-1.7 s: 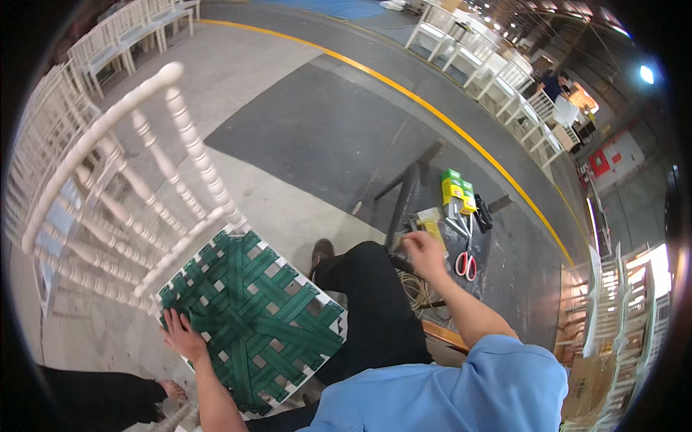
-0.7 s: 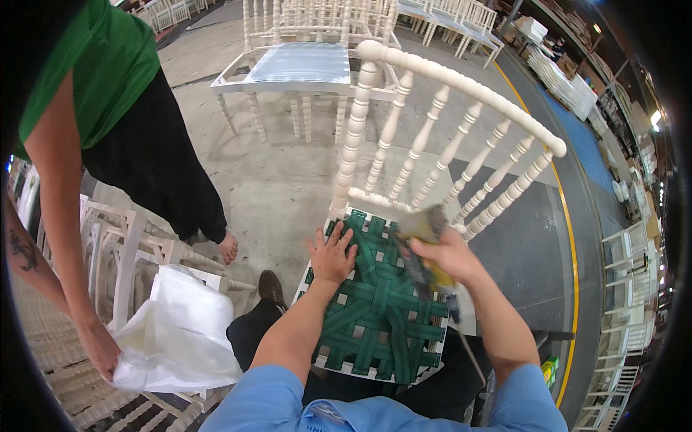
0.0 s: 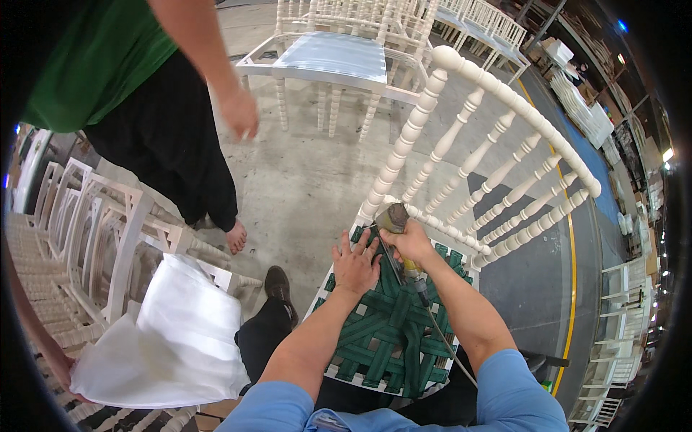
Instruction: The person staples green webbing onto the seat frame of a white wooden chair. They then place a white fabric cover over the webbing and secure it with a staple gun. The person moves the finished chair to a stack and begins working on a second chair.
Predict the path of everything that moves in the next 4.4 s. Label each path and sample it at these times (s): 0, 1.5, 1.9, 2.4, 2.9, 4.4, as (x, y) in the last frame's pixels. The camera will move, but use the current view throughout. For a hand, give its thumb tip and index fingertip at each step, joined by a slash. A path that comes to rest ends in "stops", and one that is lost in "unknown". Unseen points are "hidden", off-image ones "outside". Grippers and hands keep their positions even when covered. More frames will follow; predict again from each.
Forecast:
white wooden chair with green webbed seat: (405, 286) (405, 286) (405, 286) (405, 286) (402, 275) (403, 248)
yellow pneumatic staple gun: (402, 240) (403, 240) (486, 303) (515, 400) hidden (493, 419)
green webbing strap: (412, 351) (412, 351) (412, 351) (409, 376) (399, 369) (395, 380)
left hand: (378, 256)/(376, 237) (376, 260)/(375, 255) (373, 255)/(373, 248) (399, 380)/(394, 390) (377, 354)/(374, 354) (402, 403)/(405, 404)
right hand: (379, 231)/(386, 229) (381, 233)/(389, 233) (476, 288)/(477, 280) (519, 395)/(513, 393) (516, 387)/(524, 387) (386, 297)/(375, 306)

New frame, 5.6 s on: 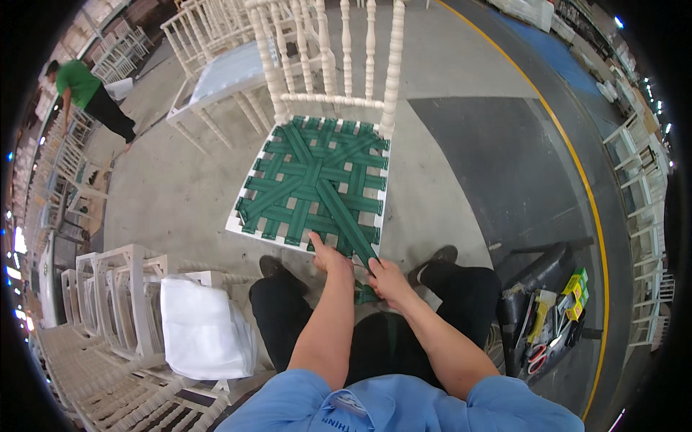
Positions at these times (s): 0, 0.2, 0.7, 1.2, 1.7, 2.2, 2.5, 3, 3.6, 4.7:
yellow pneumatic staple gun: (540, 308) (540, 308) (540, 308) (540, 308) hidden hidden hidden (521, 281) (394, 252) (419, 249)
green webbing strap: (368, 257) (372, 268) (374, 269) (362, 264) (371, 259) (368, 264) (368, 264) (367, 271) (374, 279) (357, 277)
left hand: (310, 230)/(322, 240) (306, 231)/(319, 244) (305, 230)/(319, 245) (374, 266)/(379, 285) (386, 264)/(375, 277) (384, 270)/(371, 278) (383, 269)/(371, 280) (378, 270)/(367, 278) (388, 273)/(381, 281) (360, 235)/(370, 244)
right hand: (370, 257)/(366, 272) (375, 273)/(372, 289) (376, 275)/(375, 289) (366, 271)/(362, 283) (374, 274)/(371, 274) (537, 297)/(548, 299) (529, 306)/(536, 304) (513, 273)/(514, 269) (373, 249)/(381, 250) (401, 243)/(408, 245)

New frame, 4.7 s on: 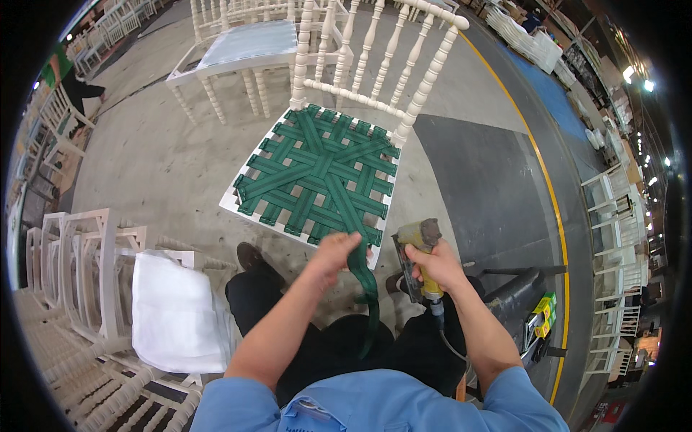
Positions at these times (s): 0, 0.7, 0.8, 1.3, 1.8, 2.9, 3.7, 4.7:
yellow pneumatic staple gun: (419, 255) (390, 252) (386, 253) (419, 255) (512, 317) (512, 303) stops
red-handled scissors: (507, 360) (507, 360) (507, 360) (507, 360) (507, 360) (513, 356) (387, 234) (504, 367)
green webbing strap: (363, 275) (358, 276) (357, 277) (351, 276) (323, 274) (318, 257) (335, 285) (346, 289)
left hand: (361, 235)/(368, 245) (347, 214)/(355, 219) (346, 214)/(354, 219) (348, 215)/(357, 218) (344, 239)/(351, 239) (336, 223)/(344, 218) (345, 225)/(352, 233) (297, 206)/(305, 216)
right hand: (405, 248)/(408, 251) (370, 251)/(379, 255) (368, 253)/(377, 259) (405, 253)/(406, 256) (515, 302)/(507, 305) (511, 363)/(524, 360) (393, 249)/(385, 228) (500, 367)/(511, 364)

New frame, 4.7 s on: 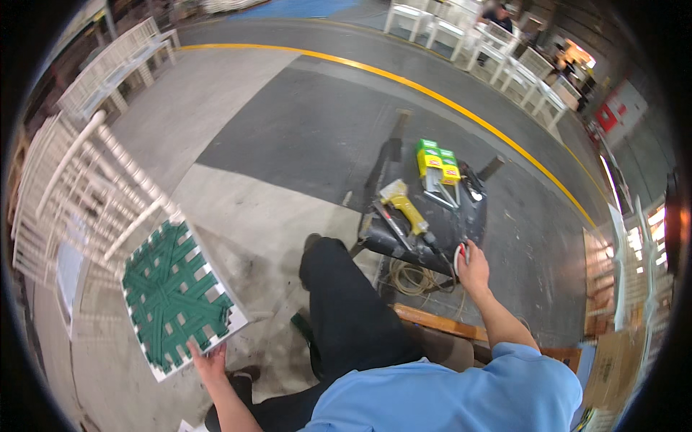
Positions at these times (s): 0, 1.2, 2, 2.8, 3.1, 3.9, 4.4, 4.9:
red-handled scissors: (462, 251) hidden hidden hidden hidden (447, 251) stops
white fabric cover sheet: hidden outside outside hidden (100, 418) (180, 382) (197, 360) (126, 294)
left hand: (184, 333)/(200, 326) outside outside outside outside/(162, 431) outside (182, 403)/(170, 396) (46, 314)/(43, 304)
right hand: (460, 252)/(468, 237) (179, 302)/(169, 295) outside unknown

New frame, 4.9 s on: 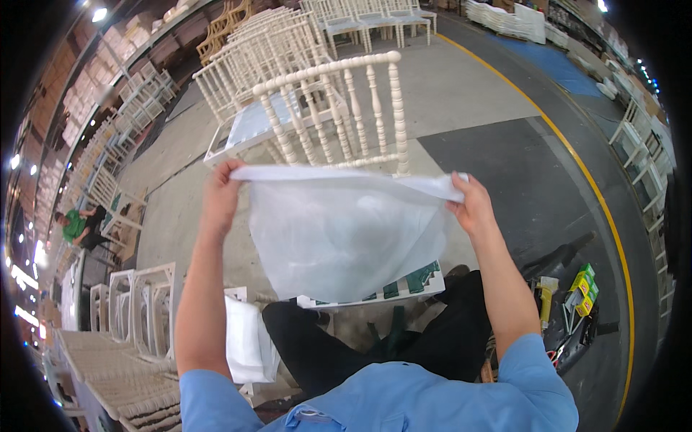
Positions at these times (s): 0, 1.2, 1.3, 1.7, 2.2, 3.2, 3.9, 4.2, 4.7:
yellow pneumatic staple gun: (546, 297) (546, 297) (546, 297) (546, 297) (546, 297) (548, 304) (460, 281) (457, 280) (461, 252)
white fabric cover sheet: (346, 227) (358, 239) (360, 241) (360, 247) (366, 244) stops
left hand: (243, 180)/(247, 171) (289, 297)/(289, 290) (290, 301)/(291, 294) (395, 275)/(397, 256) (410, 285)/(414, 264) (434, 286)/(434, 259) (437, 290)/(436, 261) (438, 291)/(437, 262) (428, 255)/(427, 235)
right hand: (454, 175)/(451, 175) (424, 254)/(428, 257) (424, 257)/(429, 260) (428, 263)/(430, 267) (434, 281)/(437, 283) (542, 311)/(550, 304) (470, 291)/(454, 272) (467, 290)/(451, 272) (468, 266)/(452, 245)

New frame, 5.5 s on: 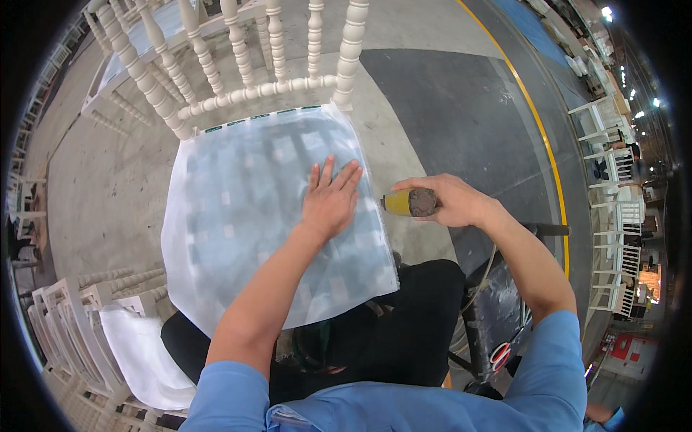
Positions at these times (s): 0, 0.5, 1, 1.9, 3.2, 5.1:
white wooden chair with green webbed seat: (270, 162) (270, 162) (270, 162) (270, 162) (278, 155) (261, 123)
yellow pneumatic staple gun: (410, 202) (402, 190) (387, 163) (388, 119) (538, 305) (455, 175)
white fabric cover sheet: (276, 216) (276, 216) (276, 216) (276, 216) (288, 203) (288, 162)
left hand: (354, 194)/(359, 167) (353, 185)/(357, 159) (350, 170)/(356, 146) (341, 143)/(342, 125) (193, 252)/(195, 255) (263, 263)/(266, 265)
right hand: (417, 220)/(395, 189) (411, 208)/(387, 180) (401, 183)/(378, 156) (393, 145)/(380, 117) (511, 283)/(521, 221) (433, 158)/(435, 163)

